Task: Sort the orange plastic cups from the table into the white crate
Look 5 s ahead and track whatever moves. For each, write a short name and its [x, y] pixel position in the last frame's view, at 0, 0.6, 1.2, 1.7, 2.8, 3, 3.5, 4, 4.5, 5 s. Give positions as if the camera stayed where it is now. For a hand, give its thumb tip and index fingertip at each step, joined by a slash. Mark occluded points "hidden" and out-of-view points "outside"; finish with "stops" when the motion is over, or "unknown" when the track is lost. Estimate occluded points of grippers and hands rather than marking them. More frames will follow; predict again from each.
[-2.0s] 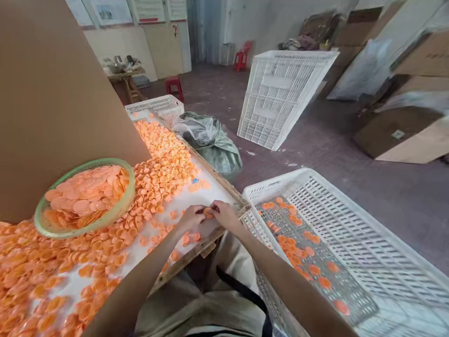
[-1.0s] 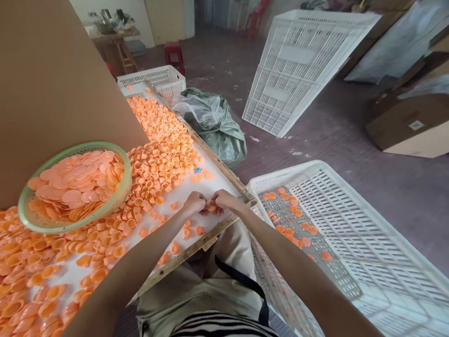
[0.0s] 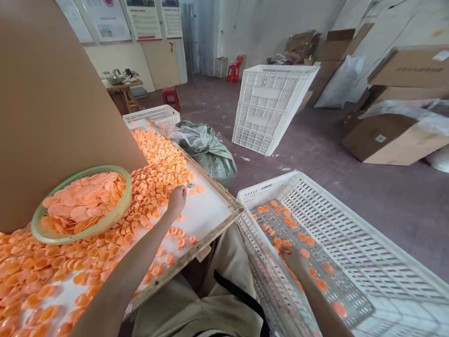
orange plastic disc: hidden [201, 220] [195, 220] [194, 219] [196, 220] [195, 220] [196, 220] [196, 219] [197, 217] [230, 203]
left hand: [185, 190]/[187, 191] [178, 219]/[180, 216] [191, 224]/[194, 222] [195, 219]/[193, 220] [196, 220]/[195, 220] [195, 218]/[194, 220] [195, 219]/[194, 221] [195, 218]/[192, 220] [195, 218]/[194, 216] [185, 211]/[183, 207]
right hand: [282, 248]/[280, 250] [203, 219]/[203, 219] [198, 221]/[196, 219] [195, 218]/[197, 220] [198, 218]/[196, 218] [198, 218]/[197, 218] [198, 219]/[197, 218] [198, 217]/[199, 219] [197, 218]/[200, 219] [235, 207]/[235, 207]

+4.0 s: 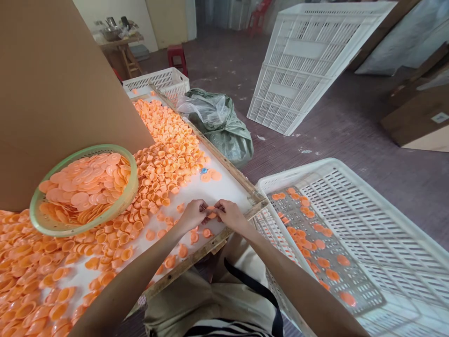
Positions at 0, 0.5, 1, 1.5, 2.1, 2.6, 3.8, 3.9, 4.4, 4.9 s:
orange plastic disc: [212, 212] [212, 209] [258, 199] hidden hidden hidden hidden hidden hidden hidden
orange plastic disc: hidden hidden hidden hidden [217, 178] [229, 187] [212, 212] stops
left hand: [211, 211]/[208, 212] [211, 209]/[209, 207] [200, 205]/[197, 198] [176, 196]/[178, 191] [196, 199]/[195, 196] [218, 222]/[222, 225] [203, 212]/[209, 209] [203, 211]/[209, 210] [213, 214]/[208, 210] [209, 214]/[208, 209]
right hand: [214, 210]/[215, 211] [213, 210]/[216, 211] [266, 205]/[263, 204] unknown

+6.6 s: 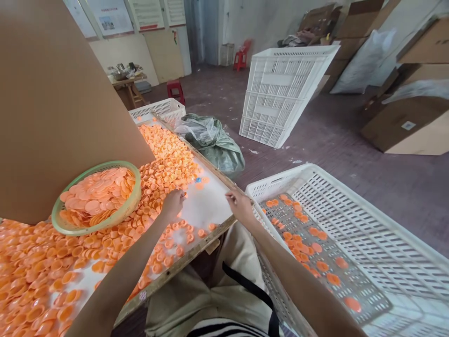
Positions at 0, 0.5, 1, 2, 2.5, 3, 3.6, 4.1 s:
orange plastic disc: [199, 186] [202, 185] [196, 207] [197, 210] [198, 212] [282, 207] hidden hidden
left hand: [184, 198]/[183, 200] [185, 206]/[189, 205] [198, 209]/[195, 207] [195, 209]/[194, 206] [193, 208]/[194, 206] [168, 210]/[166, 207] [190, 206]/[192, 202] [190, 210]/[192, 206]
right hand: [228, 197]/[226, 195] [204, 188]/[203, 187] [200, 207]/[198, 207] [198, 207]/[200, 207] [199, 205]/[201, 207] [283, 207]/[286, 209] [212, 188]/[211, 181] [208, 188]/[208, 185]

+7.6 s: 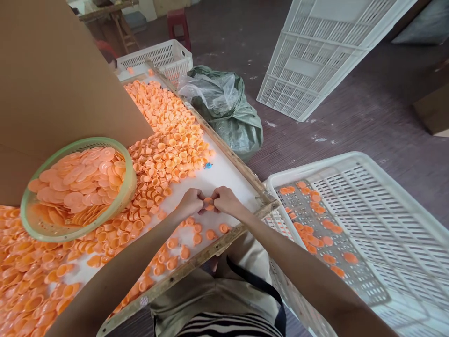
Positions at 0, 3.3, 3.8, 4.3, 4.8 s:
handful of orange plastic discs: hidden [69, 134] [215, 188] [212, 193] [212, 191]
left hand: [205, 207]/[205, 204] [64, 158]/[50, 132] [207, 200]/[217, 190] [202, 215]/[205, 199] [219, 226]/[221, 223]
right hand: [215, 206]/[212, 204] [316, 230]/[312, 224] [253, 217]/[249, 209] [227, 210]/[225, 204] [230, 214]/[229, 211]

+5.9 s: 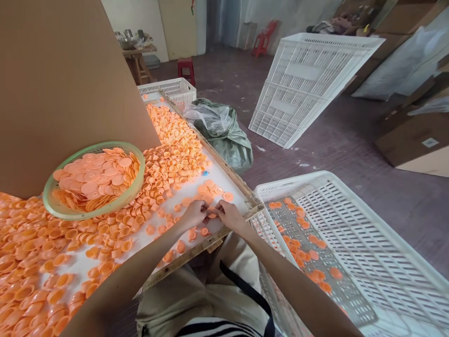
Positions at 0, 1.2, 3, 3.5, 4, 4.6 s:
orange plastic disc: hidden hidden [229, 210] [209, 214] [212, 211] [204, 210]
left hand: [211, 212]/[208, 212] [211, 211]/[207, 209] [187, 202]/[185, 201] [202, 212]/[209, 210] [188, 208]/[189, 209] [202, 212]/[202, 211]

